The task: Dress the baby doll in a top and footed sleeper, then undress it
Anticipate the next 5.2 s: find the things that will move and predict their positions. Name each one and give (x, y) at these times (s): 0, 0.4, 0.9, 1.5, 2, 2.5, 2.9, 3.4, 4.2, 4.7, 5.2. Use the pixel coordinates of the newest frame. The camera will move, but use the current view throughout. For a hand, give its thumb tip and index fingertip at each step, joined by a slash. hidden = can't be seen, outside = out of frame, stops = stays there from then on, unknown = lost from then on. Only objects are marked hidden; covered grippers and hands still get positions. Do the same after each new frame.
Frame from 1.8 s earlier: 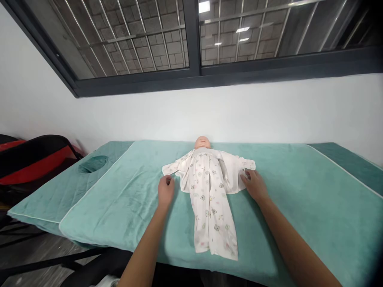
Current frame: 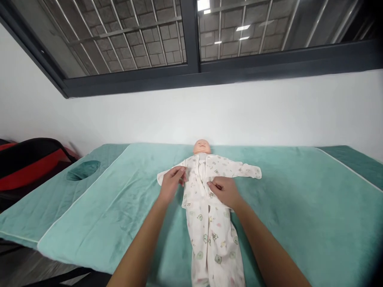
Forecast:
left hand: (184, 168)/(188, 171) (198, 154)/(200, 155) (197, 153)/(198, 154) (199, 152)/(200, 152) (200, 153)/(201, 154) (198, 152)/(199, 155) (199, 152)/(199, 153) (198, 154)/(198, 152) (198, 162)/(199, 165) (198, 163)/(198, 165) (199, 163)/(201, 162)
right hand: (209, 182)/(218, 191) (204, 178)/(207, 183) (207, 155)/(209, 160) (203, 152)/(203, 156) (202, 151)/(201, 154) (201, 155)/(199, 155) (199, 158)/(196, 159) (200, 158)/(201, 155) (202, 167)/(206, 169) (202, 162)/(203, 167) (202, 161)/(203, 164)

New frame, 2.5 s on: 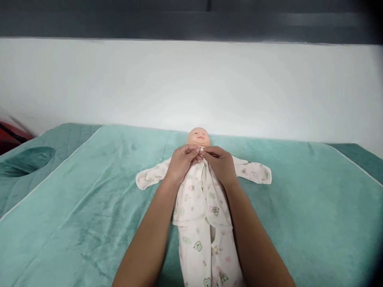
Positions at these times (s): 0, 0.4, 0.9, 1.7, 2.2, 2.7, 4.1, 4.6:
left hand: (202, 149)/(202, 152) (203, 149)/(202, 150) (200, 151)/(200, 148) (202, 164)/(203, 168) (201, 165)/(201, 166) (203, 165)/(204, 164) (201, 164)/(202, 163) (201, 164)/(202, 161)
right hand: (205, 153)/(202, 153) (202, 157)/(198, 158) (203, 156)/(204, 152) (206, 171)/(213, 175) (207, 165)/(208, 170) (207, 162)/(207, 166) (207, 163)/(209, 163) (205, 167)/(206, 163)

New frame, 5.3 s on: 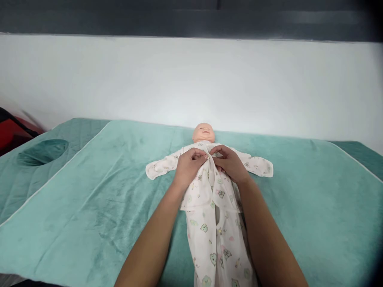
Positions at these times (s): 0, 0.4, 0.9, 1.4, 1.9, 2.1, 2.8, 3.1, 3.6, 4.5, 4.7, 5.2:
left hand: (209, 156)/(207, 157) (209, 157)/(208, 159) (209, 158)/(208, 154) (207, 157)/(203, 153) (207, 158)/(207, 155) (206, 157)/(208, 156) (206, 157)/(207, 156) (205, 156)/(206, 156) (208, 176)/(208, 179) (217, 176)/(216, 179) stops
right hand: (211, 158)/(212, 155) (212, 159)/(211, 155) (209, 163)/(209, 157) (211, 161)/(210, 154) (213, 155)/(212, 155) (212, 154)/(212, 155) (210, 156)/(211, 159) (210, 154)/(213, 163) (212, 182)/(219, 185) (219, 175)/(221, 178) stops

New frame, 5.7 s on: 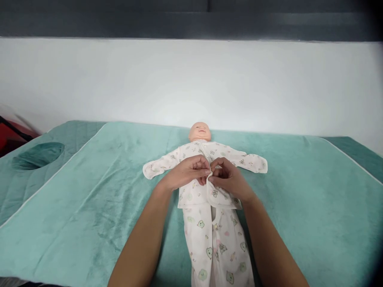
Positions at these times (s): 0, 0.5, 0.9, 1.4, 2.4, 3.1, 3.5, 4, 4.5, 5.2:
white printed baby pants: (215, 242) (215, 242) (215, 242) (215, 242) (215, 242) (215, 242) (215, 242) (215, 242) (215, 233) (217, 242)
left hand: (212, 172)/(209, 172) (212, 176)/(208, 171) (211, 175)/(207, 172) (208, 173)/(210, 168) (154, 175)/(152, 163) (137, 177)/(138, 169) (142, 183)/(150, 169) (154, 200)/(158, 189) outside/(208, 271) outside
right hand: (210, 178)/(213, 171) (209, 180)/(212, 171) (211, 175)/(212, 170) (210, 173)/(212, 171) (256, 170)/(253, 160) (268, 154)/(268, 156) (261, 158)/(259, 154) (239, 207)/(236, 203) outside outside

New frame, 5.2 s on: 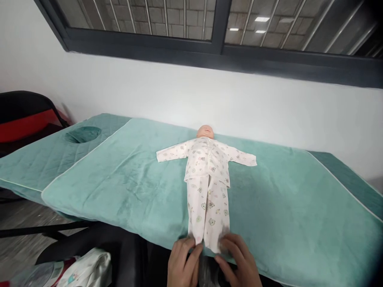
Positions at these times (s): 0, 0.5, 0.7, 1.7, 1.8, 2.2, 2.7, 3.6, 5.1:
white sleeper with teal print: (87, 270) (87, 270) (87, 270) (105, 245) (107, 242) (236, 189) (262, 183) (256, 178) (256, 178)
left hand: (192, 255)/(204, 245) (198, 245)/(207, 229) (179, 257)/(186, 241) unknown
right hand: (218, 255)/(219, 243) (211, 226)/(218, 205) (216, 228)/(216, 207) unknown

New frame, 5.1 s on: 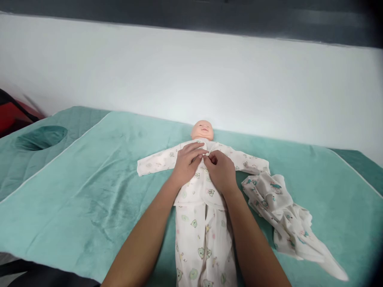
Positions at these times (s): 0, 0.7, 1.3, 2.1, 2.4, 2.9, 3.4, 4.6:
white printed baby top: (203, 173) (207, 176) (205, 179) (206, 181) (205, 180) (206, 178) (203, 178) (219, 170)
left hand: (201, 154)/(209, 153) (202, 163)/(208, 168) (208, 171)/(209, 173) (207, 167)/(208, 172) (207, 167)/(207, 172) (206, 165)/(208, 170) (206, 166)/(209, 171) (180, 146)/(181, 139)
right hand: (206, 156)/(210, 163) (218, 154)/(218, 161) (210, 176)/(217, 184) (213, 171)/(214, 175) (213, 173)/(215, 177) (212, 172)/(212, 173) (211, 173)/(212, 173) unknown

